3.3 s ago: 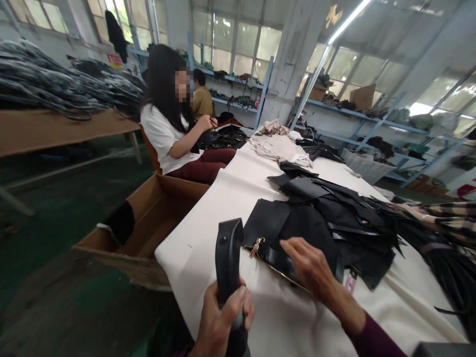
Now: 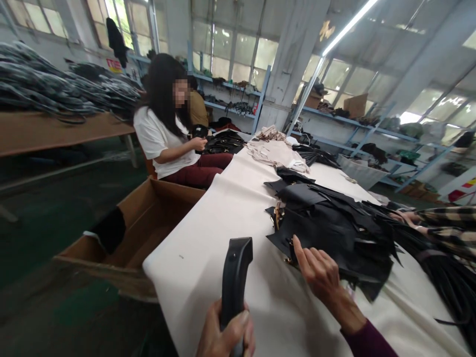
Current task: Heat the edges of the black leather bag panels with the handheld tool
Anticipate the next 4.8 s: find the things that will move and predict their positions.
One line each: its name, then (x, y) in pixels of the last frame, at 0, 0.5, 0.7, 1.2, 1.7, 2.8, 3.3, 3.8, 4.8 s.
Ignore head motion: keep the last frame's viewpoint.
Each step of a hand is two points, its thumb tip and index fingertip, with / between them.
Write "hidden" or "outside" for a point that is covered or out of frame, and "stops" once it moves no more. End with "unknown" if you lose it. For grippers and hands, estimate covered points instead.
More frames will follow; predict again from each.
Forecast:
black handheld heat tool: hidden (243, 293) (258, 294) (268, 297) (257, 293) (252, 284) (239, 304) (219, 336) (276, 311)
black leather zippered bag panel: (316, 241) (310, 250) (312, 251) (315, 256) (312, 256) (302, 249) (302, 248) (258, 253) (265, 249)
right hand: (304, 252)/(291, 237) (296, 263)/(290, 246) (296, 266)/(293, 249) (303, 268)/(302, 251) (301, 267)/(302, 249) (306, 267)/(311, 252) (318, 255)/(314, 247) (246, 282)/(239, 266) (290, 277)/(287, 284)

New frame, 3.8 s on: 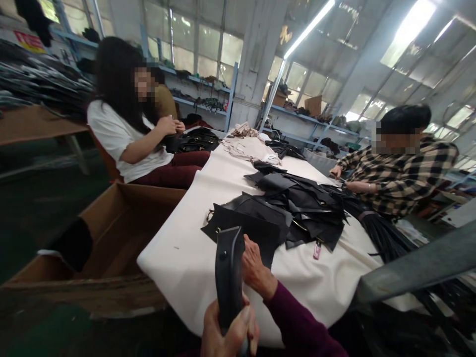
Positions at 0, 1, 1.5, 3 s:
black handheld heat tool: (229, 278) (266, 262) (257, 259) (227, 288)
left hand: (250, 301)/(248, 309) (280, 271)/(272, 279) (273, 274)/(269, 281) (241, 299)/(243, 307)
right hand: (240, 252)/(232, 242) (273, 241)/(272, 247) (275, 239)/(273, 245) (253, 259)/(260, 266)

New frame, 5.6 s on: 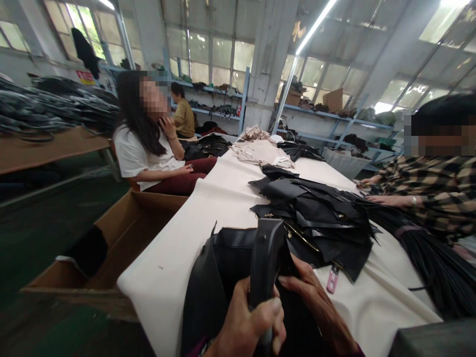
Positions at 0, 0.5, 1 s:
black handheld heat tool: (264, 270) (242, 276) (236, 281)
black leather zippered bag panel: (238, 283) (259, 294) (244, 296)
left hand: (283, 297)/(277, 299) (257, 284)/(259, 293) (250, 292)/(248, 301)

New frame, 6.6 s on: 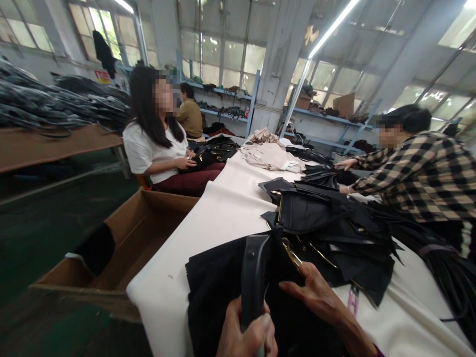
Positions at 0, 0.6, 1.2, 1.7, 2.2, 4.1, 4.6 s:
black handheld heat tool: hidden (220, 285) (259, 302) (268, 291) (270, 298) (243, 304) (235, 314)
black leather zippered bag panel: (257, 288) (264, 293) (258, 307) (260, 312) (262, 314) (232, 299) (233, 311)
right hand: (282, 285)/(283, 281) (273, 256)/(282, 235) (298, 274)/(291, 250) (309, 297)/(300, 271) (311, 298)/(302, 273) (267, 281)/(264, 282) (270, 278)/(269, 291)

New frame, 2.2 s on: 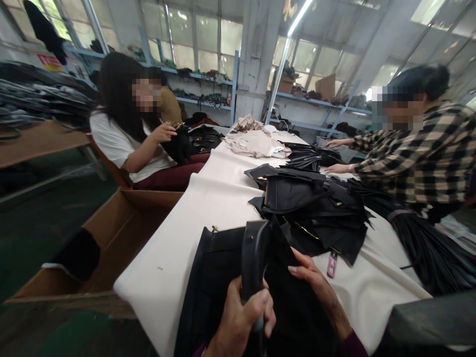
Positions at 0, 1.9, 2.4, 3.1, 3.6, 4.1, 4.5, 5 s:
black handheld heat tool: (253, 270) (228, 279) (220, 288) (213, 284) (220, 275) (226, 285) (255, 295) (279, 301)
black leather zippered bag panel: (249, 286) (220, 277) (221, 287) (235, 276) (221, 285) (230, 283) (230, 282) (236, 283)
left hand: (269, 286)/(268, 290) (238, 293)/(241, 293) (235, 314)/(239, 313) (231, 299)/(233, 303) (241, 288)/(240, 293) (244, 290)/(245, 301) (272, 312)/(270, 319) (294, 321)/(287, 324)
right hand: (292, 266)/(285, 246) (251, 257)/(249, 259) (253, 254)/(254, 265) (254, 234)/(256, 241) (254, 264)/(245, 261) (280, 252)/(298, 238) (288, 269)/(279, 256) (293, 272)/(287, 255)

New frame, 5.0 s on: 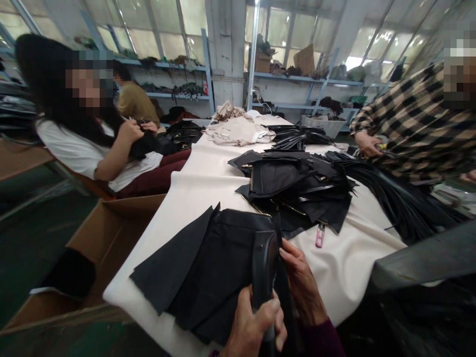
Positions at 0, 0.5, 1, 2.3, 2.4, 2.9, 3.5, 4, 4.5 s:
black handheld heat tool: (263, 278) (247, 273) (231, 291) (181, 306) (167, 313) (191, 302) (177, 295) (176, 287) (186, 287)
black leather zippered bag panel: (223, 270) (220, 282) (204, 290) (265, 233) (260, 229) (256, 226) (258, 225) (254, 230) (247, 238)
left hand: (276, 293)/(274, 297) (262, 282)/(264, 288) (247, 305)/(250, 308) (202, 330)/(214, 321) (188, 330)/(198, 326) (200, 318)/(211, 317) (188, 308)/(198, 306) (197, 293)/(204, 294) (200, 293)/(207, 296)
right hand: (278, 249)/(271, 234) (274, 250)/(266, 236) (248, 259)/(246, 257) (249, 236)/(232, 220) (245, 244)/(229, 231) (241, 240)/(229, 225) (245, 243)/(234, 225) (236, 249)/(226, 235) (256, 240)/(255, 231)

